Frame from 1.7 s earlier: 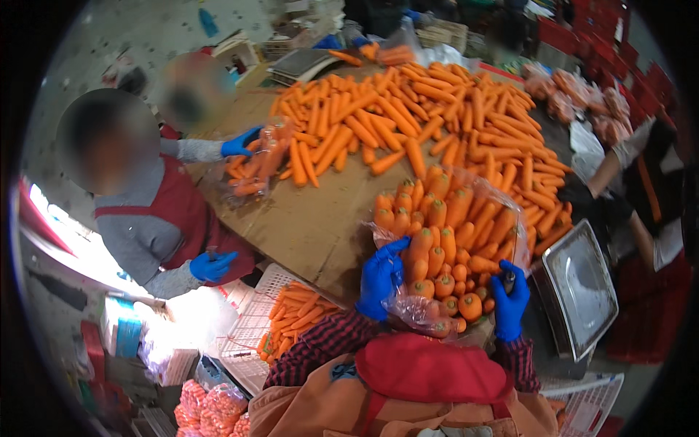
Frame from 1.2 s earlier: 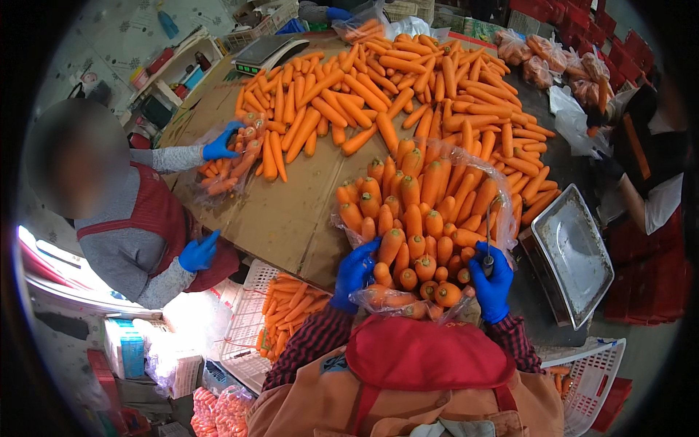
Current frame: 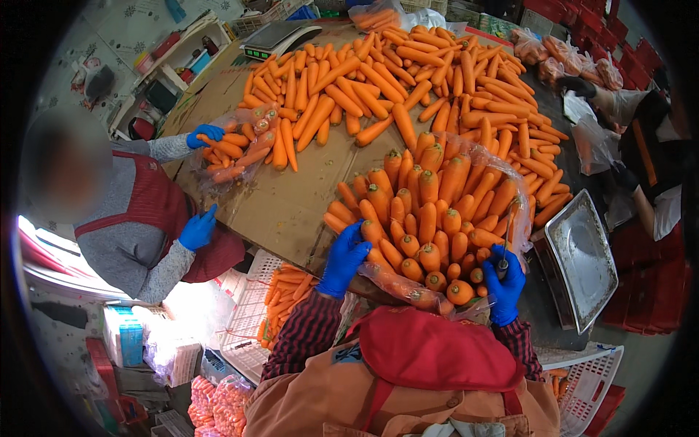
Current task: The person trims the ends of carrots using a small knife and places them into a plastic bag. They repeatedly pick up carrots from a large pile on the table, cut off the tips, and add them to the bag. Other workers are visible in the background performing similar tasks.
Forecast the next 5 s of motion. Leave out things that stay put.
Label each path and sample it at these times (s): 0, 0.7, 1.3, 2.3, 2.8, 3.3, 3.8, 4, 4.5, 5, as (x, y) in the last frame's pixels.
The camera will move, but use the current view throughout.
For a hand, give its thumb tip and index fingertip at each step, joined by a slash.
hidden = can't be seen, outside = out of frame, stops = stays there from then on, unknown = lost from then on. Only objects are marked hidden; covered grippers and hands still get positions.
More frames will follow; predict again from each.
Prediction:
small curved knife: (505, 249) (505, 251) (498, 247) (498, 245) (495, 242) (489, 252) (499, 232) (521, 218) (518, 175) (434, 223)
long orange carrot: (371, 233) (381, 236) (360, 220) (386, 223) (389, 236) (418, 244) (438, 244) (449, 234) hidden hidden
left hand: (368, 246)/(366, 223) (384, 245)/(374, 225) (306, 198)/(325, 179) (353, 215)/(353, 183) (366, 214)/(368, 190) (368, 207)/(384, 199) (385, 214)/(387, 219) (393, 219)/(403, 219) (401, 227)/(399, 225) (422, 234)/(416, 242)
right hand: (487, 265)/(496, 251) (485, 266)/(496, 250) (485, 264)/(492, 250) (484, 263)/(491, 250) (483, 263)/(491, 247) (468, 276)/(475, 241) (469, 276)/(474, 241) (488, 257)/(492, 227) (498, 184)/(499, 160) (430, 261)/(432, 235)

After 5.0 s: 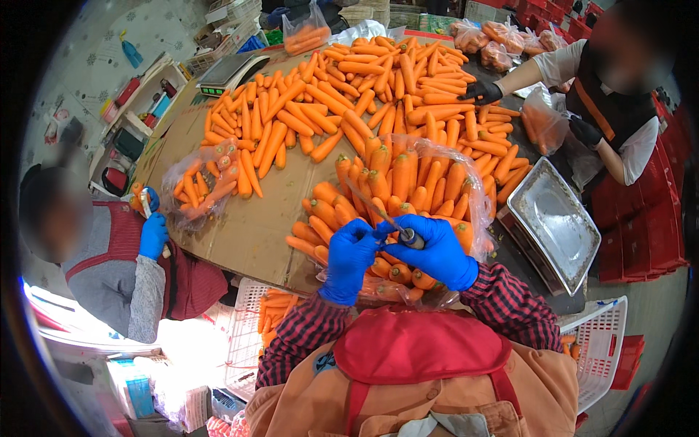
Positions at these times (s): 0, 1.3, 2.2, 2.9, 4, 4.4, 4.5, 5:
small curved knife: (384, 216) (473, 230) (469, 232) (471, 233) (464, 224) stops
orange carrot: hidden hidden hidden hidden (313, 228) (286, 217) (273, 213) (283, 206)
thick orange carrot: hidden hidden hidden (309, 249) (317, 248) (295, 239) (283, 234) (289, 232)
left hand: (378, 231)/(374, 238) (317, 207)/(362, 191) (321, 209)/(351, 191) (299, 241)/(285, 229) (314, 229)/(301, 217) (281, 218)/(256, 204) (255, 215)/(237, 205) (251, 217)/(269, 202)
right hand: (388, 252)/(385, 228) (453, 249)/(454, 231) (452, 254)/(453, 237) (454, 254)/(454, 239) (451, 254)/(450, 240) stops

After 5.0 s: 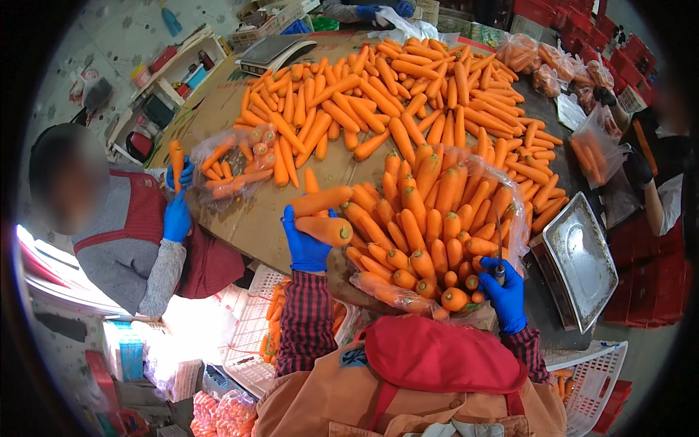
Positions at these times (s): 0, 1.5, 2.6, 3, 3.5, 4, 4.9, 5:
small curved knife: (500, 249) (502, 215) (546, 196) (563, 159) (532, 192) (508, 204) (487, 219) (484, 226)
orange carrot: (321, 201) (434, 218) (497, 165) hidden hidden hidden hidden hidden
thick orange carrot: (324, 229) (412, 247) (421, 249) (472, 128) (463, 201) (457, 239) (427, 259) (427, 263)
left hand: (286, 208)/(306, 195) (389, 191)/(411, 191) (388, 190)/(412, 191) (433, 80)/(437, 84) (398, 151)/(426, 154) (434, 255)/(447, 215) (436, 276)/(432, 252) (439, 281)/(434, 256)
right hand: (482, 276)/(484, 263) (472, 252)/(472, 226) (550, 174)/(542, 176) (542, 169)/(545, 153) (500, 223)/(502, 199) (476, 245)/(479, 222) (494, 240)/(497, 237) (482, 250)/(485, 239)

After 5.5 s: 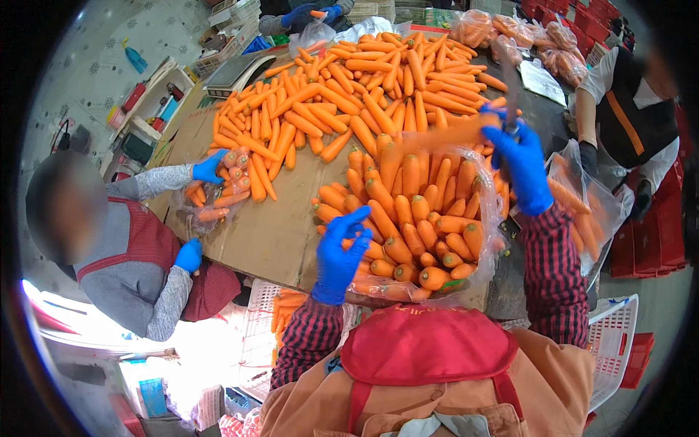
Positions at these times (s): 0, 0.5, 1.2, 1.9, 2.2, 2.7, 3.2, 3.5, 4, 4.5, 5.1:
small curved knife: (512, 101) (459, 178) (469, 185) (478, 192) (481, 191) (469, 196) (430, 210) (491, 109) (391, 202) (395, 202) (429, 203)
orange carrot: hidden hidden (362, 253) (384, 266) (373, 259) (334, 240) (383, 227) (452, 102) hidden hidden hidden
left hand: (370, 237)/(363, 212) (371, 252)/(351, 211) (370, 262)/(366, 242) (391, 279)/(394, 255) (377, 268)/(381, 246) (293, 219)/(300, 211) (348, 218)/(349, 207) (358, 227)/(354, 213) (372, 236)/(360, 237) (373, 235)/(375, 239) (328, 233)/(332, 231)
right hand: (487, 128)/(486, 113) (446, 208)/(445, 180) (452, 217)/(451, 192) (453, 223)/(454, 201) (455, 223)/(456, 201) (449, 231)/(447, 211) (414, 260)/(406, 236) (458, 148)/(470, 117) (380, 250)/(378, 245) (381, 250)/(384, 253) (416, 249)/(414, 248)

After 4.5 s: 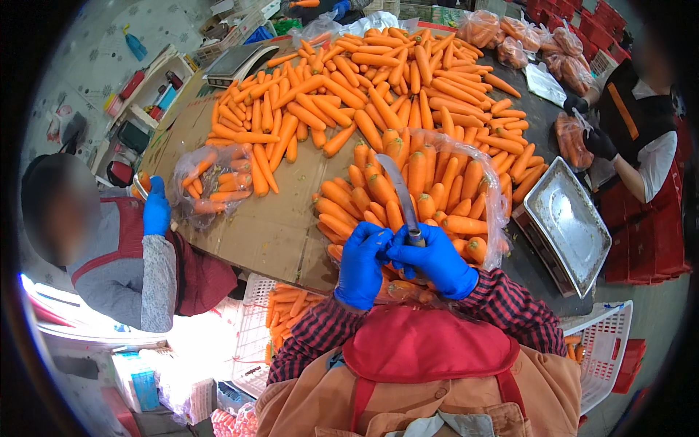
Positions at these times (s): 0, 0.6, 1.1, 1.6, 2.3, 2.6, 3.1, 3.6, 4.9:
small curved knife: (405, 200) (440, 202) (485, 206) (481, 212) (476, 218) (490, 215) (489, 221) (491, 220) (469, 210)
orange carrot: hidden hidden (378, 265) (393, 259) (391, 239) (413, 129) hidden hidden hidden
orange carrot: hidden hidden hidden hidden hidden (407, 246) (404, 248) (405, 226) (414, 227)
left hand: (381, 232)/(383, 237) (333, 228)/(337, 227) (382, 264)/(379, 251) (409, 268)/(401, 243) (411, 235)/(389, 237) (388, 112)/(389, 106) (399, 260)/(396, 233) (356, 207)/(371, 211) (386, 223)/(367, 191)
right hand: (389, 248)/(392, 252) (424, 249)/(422, 247) (463, 249)/(462, 243) (460, 252)/(459, 245) (458, 255)/(458, 248) (468, 253)/(468, 244) (469, 254)/(469, 249) (466, 254)/(463, 240) (453, 250)/(449, 247)

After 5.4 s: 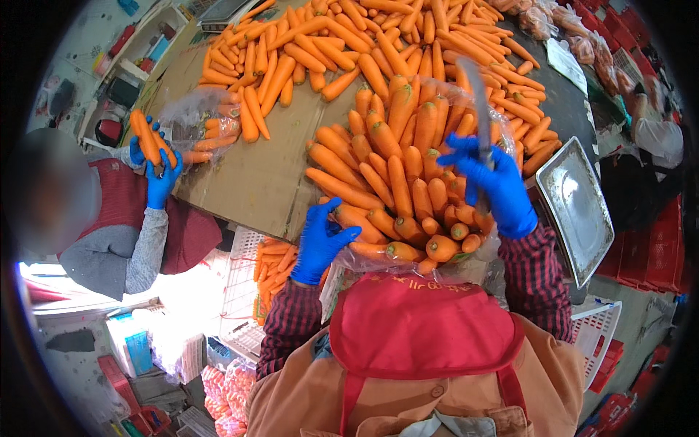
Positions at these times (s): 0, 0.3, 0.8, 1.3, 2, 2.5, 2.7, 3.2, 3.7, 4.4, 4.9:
small curved knife: (483, 122) (467, 171) (415, 211) (422, 199) (430, 170) (495, 76) (506, 54) (489, 156) (448, 158) (488, 93) (479, 126)
thick orange carrot: (358, 224) (384, 229) (400, 189) (410, 203) (382, 205) (422, 116) (426, 33) hidden hidden hidden hidden
slim orange carrot: hidden hidden hidden hidden hidden (355, 214) (355, 214) (366, 189) (387, 196) hidden hidden
left hand: (354, 230)/(341, 203) (386, 241)/(383, 206) (418, 209)/(408, 146) (427, 222)/(424, 179) (341, 152)/(379, 151) (304, 170)/(314, 155) (326, 201)/(322, 189) (355, 194)/(340, 173) (333, 186)/(353, 193) (320, 180)/(318, 175) (365, 177)/(344, 149)
right hand: (464, 159)/(455, 138) (451, 216)/(447, 199) (450, 219)/(451, 199) (462, 200)/(461, 190) (429, 215)/(411, 193) (476, 112)/(461, 95) (477, 84)/(474, 65) (464, 198)/(460, 176) (427, 217)/(417, 179) (461, 133)/(460, 104) (456, 163)/(453, 144)

